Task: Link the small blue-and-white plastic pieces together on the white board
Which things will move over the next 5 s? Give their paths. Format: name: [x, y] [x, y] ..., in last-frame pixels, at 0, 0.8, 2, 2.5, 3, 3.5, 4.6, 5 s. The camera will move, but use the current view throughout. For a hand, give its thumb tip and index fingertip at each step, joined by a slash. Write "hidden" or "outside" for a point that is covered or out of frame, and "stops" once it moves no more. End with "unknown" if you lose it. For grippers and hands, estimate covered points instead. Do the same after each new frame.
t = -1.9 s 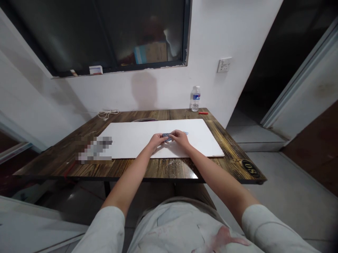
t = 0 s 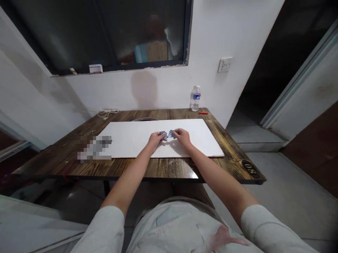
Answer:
bunch of small blue-and-white plastic pieces: [166, 134] [160, 133] [166, 134] [167, 133] [167, 133] [168, 132] [167, 132] [165, 132]

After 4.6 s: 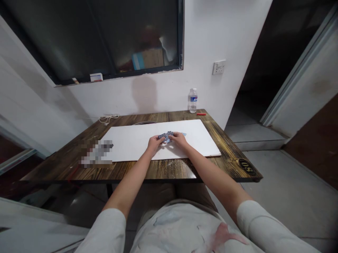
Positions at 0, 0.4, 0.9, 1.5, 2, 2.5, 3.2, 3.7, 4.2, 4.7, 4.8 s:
bunch of small blue-and-white plastic pieces: [166, 135] [164, 135] [141, 135] [149, 135] [157, 133] [157, 135] stops
left hand: [167, 138]/[165, 138] [166, 138]/[164, 138] [144, 131]/[144, 133] [153, 135]/[152, 136] [158, 134]/[159, 134] [160, 136]/[159, 136] [160, 134]/[159, 135] [159, 135]/[158, 136] [160, 136]/[159, 135] stops
right hand: [168, 136]/[169, 139] [165, 136]/[166, 138] [156, 144]/[156, 140] [150, 136]/[152, 135] [156, 132]/[159, 132] [158, 133]/[161, 135] stops

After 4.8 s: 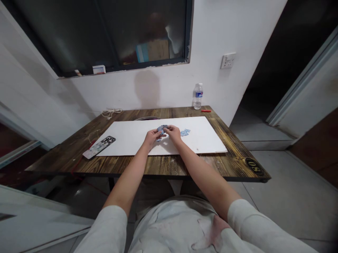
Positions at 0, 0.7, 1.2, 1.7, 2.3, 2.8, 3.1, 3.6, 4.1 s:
bunch of small blue-and-white plastic pieces: [162, 129] [162, 129] [161, 129] [162, 129] [147, 128] [149, 129] [154, 131] [160, 132] [164, 127]
left hand: [164, 131]/[163, 131] [164, 132]/[162, 131] [163, 132]/[161, 130] [163, 131]/[161, 130] [150, 125]/[149, 126] [154, 127]/[151, 128] [160, 130]/[157, 130] [166, 135]/[163, 133] [157, 129]/[159, 123]
right hand: [163, 129]/[164, 129] [162, 129]/[163, 131] [161, 129]/[162, 131] [163, 129]/[163, 130] [158, 143]/[159, 144] [161, 149]/[157, 144] [159, 137]/[160, 135] [161, 133]/[163, 131] [163, 126]/[162, 126]

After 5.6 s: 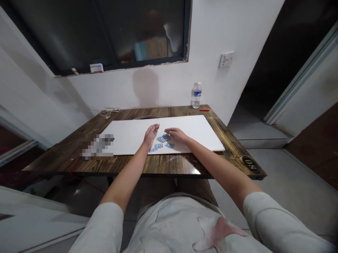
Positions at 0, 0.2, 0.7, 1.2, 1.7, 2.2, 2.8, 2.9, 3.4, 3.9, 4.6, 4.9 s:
bunch of small blue-and-white plastic pieces: [163, 141] [163, 141] [164, 141] [166, 140] [168, 139] [167, 139] [168, 137] [168, 138] [168, 137] [167, 136] stops
left hand: [155, 126]/[158, 125] [158, 135]/[159, 134] [154, 159]/[159, 151] [162, 147]/[162, 138] [165, 148]/[165, 137] [164, 144]/[164, 141] [166, 142]/[168, 136] [167, 143]/[168, 137] [162, 140]/[166, 140] [168, 141]/[169, 136] [167, 140]/[167, 135] [165, 140]/[171, 135]
right hand: [166, 133]/[164, 131] [169, 134]/[166, 132] [167, 138]/[164, 134] [169, 148]/[164, 135] [171, 142]/[170, 132] [174, 141]/[173, 139] [174, 140]/[171, 134] [173, 142]/[170, 135] [172, 142]/[168, 136] [172, 141]/[171, 136] [170, 133]/[173, 135] [172, 127]/[175, 131]

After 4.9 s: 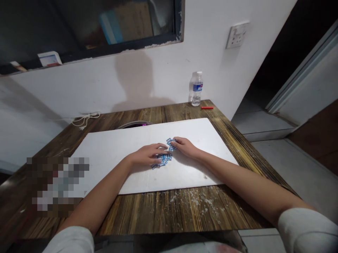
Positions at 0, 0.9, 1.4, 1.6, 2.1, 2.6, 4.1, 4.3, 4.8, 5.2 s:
bunch of small blue-and-white plastic pieces: [165, 156] [164, 149] [163, 150] [161, 150] [162, 151] [165, 150] [169, 153] [165, 150] [164, 148] [157, 153]
left hand: [161, 164]/[170, 154] [163, 158]/[165, 145] [164, 155]/[165, 145] [162, 156]/[164, 139] [162, 154]/[157, 154] [163, 157]/[168, 154] [167, 163]/[175, 162] [163, 162]/[171, 162] [170, 160]/[172, 145] [157, 156]/[160, 152]
right hand: [170, 142]/[175, 147] [169, 146]/[171, 150] [171, 141]/[167, 140] [167, 149]/[161, 145] [169, 146]/[169, 153] [172, 142]/[169, 148] [175, 139]/[175, 147] [174, 138]/[175, 147] [175, 135]/[176, 144] [179, 131]/[178, 141]

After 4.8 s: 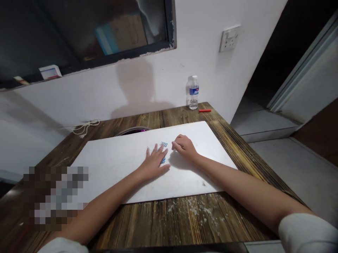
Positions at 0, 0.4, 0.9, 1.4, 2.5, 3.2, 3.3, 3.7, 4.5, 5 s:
bunch of small blue-and-white plastic pieces: [162, 155] [155, 160] [164, 149] [155, 153] [155, 148] [177, 157] [170, 163] [157, 164] [176, 153] [174, 149]
left hand: [168, 167]/[169, 152] [155, 163]/[158, 159] [184, 158]/[183, 142] [159, 165]/[163, 162] [155, 157]/[157, 154] [177, 163]/[181, 162] [169, 167]/[173, 168] [150, 178]/[157, 168] [175, 156]/[177, 156] [177, 161]/[178, 154]
right hand: [172, 142]/[173, 151] [176, 137]/[175, 147] [187, 131]/[183, 137] [188, 132]/[183, 137] [186, 130]/[181, 135] stops

